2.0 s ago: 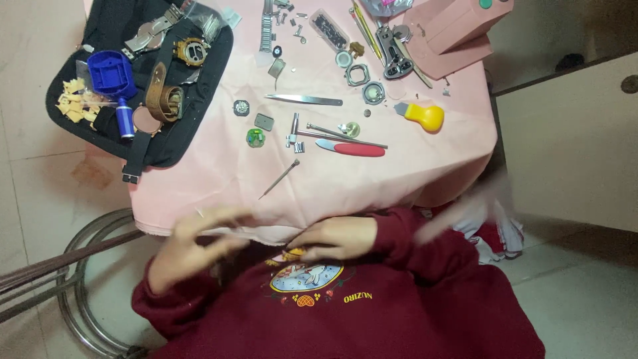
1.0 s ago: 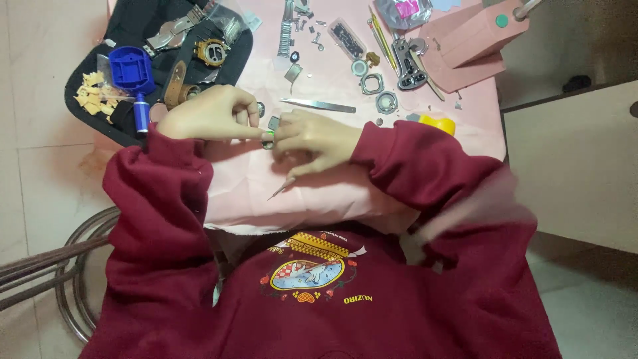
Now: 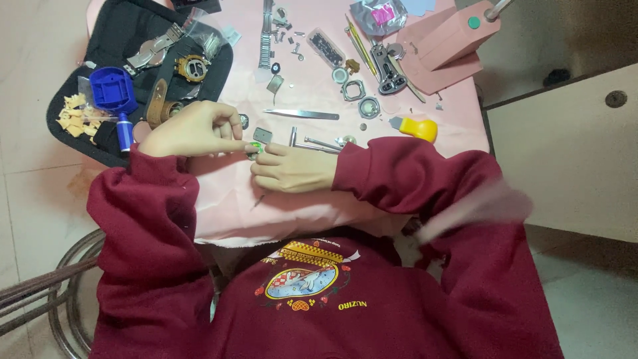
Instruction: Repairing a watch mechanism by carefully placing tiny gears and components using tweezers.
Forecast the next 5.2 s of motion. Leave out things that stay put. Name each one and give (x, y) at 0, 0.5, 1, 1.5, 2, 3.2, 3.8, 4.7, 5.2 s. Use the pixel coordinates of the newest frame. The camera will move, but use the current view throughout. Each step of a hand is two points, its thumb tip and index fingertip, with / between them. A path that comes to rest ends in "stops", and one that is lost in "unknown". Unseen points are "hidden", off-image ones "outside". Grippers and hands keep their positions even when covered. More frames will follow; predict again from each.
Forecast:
thin metal precision screwdriver: (264, 195) (261, 199) (251, 123) (268, 116) (257, 129) (254, 137) (250, 139) (258, 131) (269, 116)
small rectangular watch display panel: (262, 135) (262, 135) (262, 135) (262, 135) hidden hidden hidden (260, 135) (272, 123)
left hand: (241, 149)/(238, 141) (244, 149)/(240, 141) (244, 150)/(238, 142) (239, 149)/(238, 142) (237, 149)/(238, 142) (238, 150)/(236, 142) (238, 150)/(236, 142) (241, 160)/(246, 143) (247, 155)/(251, 135)
right hand: (258, 180)/(261, 178) (255, 187)/(258, 181) (246, 133)/(237, 123) (255, 115)/(255, 121) (258, 133)/(257, 132) (254, 146)/(255, 137) (251, 143)/(246, 137) (256, 148)/(253, 127) (266, 139)/(265, 112)

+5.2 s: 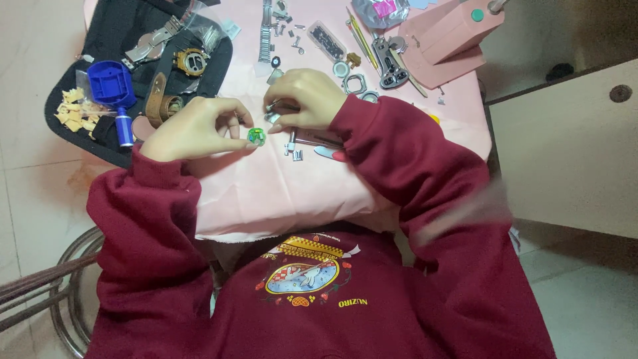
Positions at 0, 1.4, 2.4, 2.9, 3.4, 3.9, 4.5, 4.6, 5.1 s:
green circuit-board watch movement: (256, 137) (284, 103) stops
thin metal precision screwdriver: (270, 110) (306, 39) (294, 83) (293, 85) (291, 81) (290, 83) (293, 82) (291, 83) (287, 88)
small rectangular watch display panel: (273, 118) (305, 103) (305, 103) (305, 103) (305, 103) (305, 103) (305, 103) (305, 103) hidden
left hand: (248, 149)/(252, 129) (276, 117)/(282, 93) (275, 120)/(284, 105) (277, 121)/(283, 107) (276, 122)/(284, 107) (276, 121)/(284, 105) (276, 122)/(282, 108) (276, 122)/(282, 109) (274, 120)/(279, 114)
right hand: (267, 134)/(266, 106) (294, 39)/(309, 48) (283, 78)/(292, 79) (283, 86)/(288, 81) (280, 83)/(284, 77) (281, 85)/(286, 82) (282, 85)/(291, 83) (281, 86)/(291, 83) (279, 90)/(261, 71)

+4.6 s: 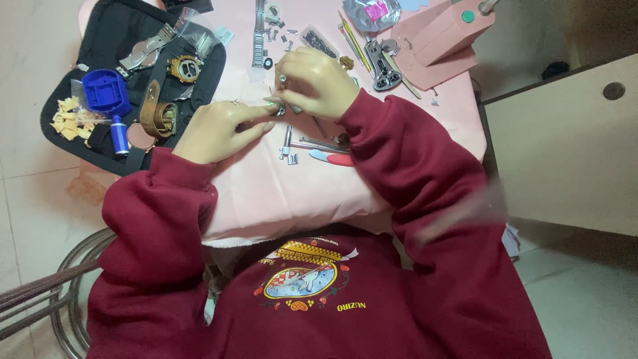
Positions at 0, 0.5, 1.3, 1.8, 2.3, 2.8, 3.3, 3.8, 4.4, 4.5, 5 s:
right hand: (272, 90)/(282, 87) (270, 94)/(251, 76) (269, 94)/(257, 78) (270, 91)/(263, 84) (273, 92)/(260, 83) (284, 89)/(262, 78) (275, 93)/(272, 90) (274, 97)/(283, 93) (270, 95)/(288, 91) (271, 95)/(286, 91) (273, 99)/(291, 97)

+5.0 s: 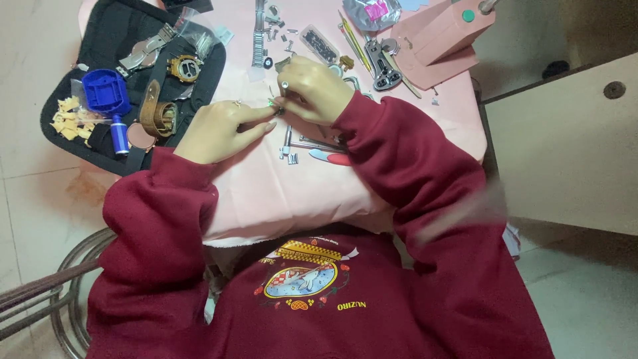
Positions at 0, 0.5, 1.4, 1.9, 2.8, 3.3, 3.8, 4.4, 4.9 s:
thin metal precision screwdriver: (283, 93) (284, 84) (282, 86) (287, 91) (287, 87) (286, 92) (287, 83) (286, 87) (310, 46)
right hand: (274, 98)/(291, 96) (273, 93)/(280, 91) (275, 96)/(282, 93) (278, 95)/(291, 92) (279, 94)/(293, 89) (278, 92)/(293, 88) (276, 90)/(285, 88) (281, 92)/(291, 90) (290, 56)/(307, 61)

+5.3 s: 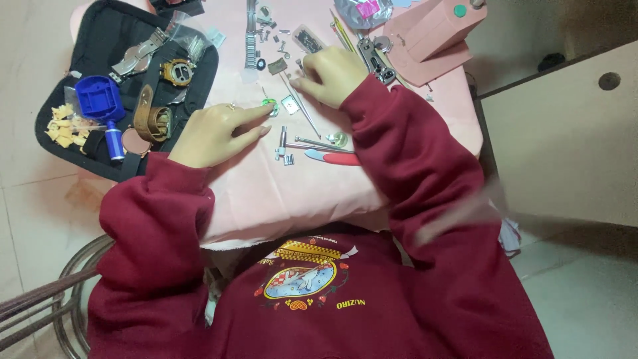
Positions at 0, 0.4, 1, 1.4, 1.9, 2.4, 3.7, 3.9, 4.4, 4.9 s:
left hand: (265, 129)/(272, 108) (266, 130)/(272, 101) (260, 120)/(263, 91) (257, 114)/(257, 97) (258, 113)/(260, 105) stops
right hand: (293, 79)/(317, 82) (295, 80)/(318, 87) (295, 82)/(320, 89) (296, 83)/(321, 90) (296, 84)/(322, 89) (296, 85)/(320, 88) (291, 85)/(309, 84) (289, 80)/(308, 81) (292, 89)/(301, 70) (306, 115)/(297, 80)

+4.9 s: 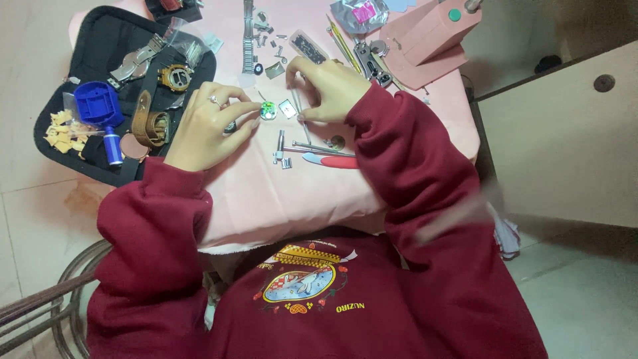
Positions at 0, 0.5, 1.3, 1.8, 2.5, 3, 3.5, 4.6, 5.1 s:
silver tweezers: (300, 108) (306, 101) (310, 103) (314, 99) (310, 96) (292, 137) (294, 141) (281, 101) (282, 103)
left hand: (256, 117)/(258, 108) (256, 117)/(259, 107) (257, 119)/(259, 107) (258, 119)/(260, 108) (257, 118)/(262, 105) (263, 121)/(267, 94) (262, 118)/(261, 107) (254, 114)/(256, 110) (253, 115)/(256, 112)
right hand: (303, 119)/(294, 85) (315, 112)/(296, 90) (317, 108)/(299, 92) (318, 106)/(300, 91) (313, 99)/(297, 84) (292, 131)/(276, 123) (282, 128)/(271, 124) (263, 110)/(261, 109) (261, 114)/(261, 113)

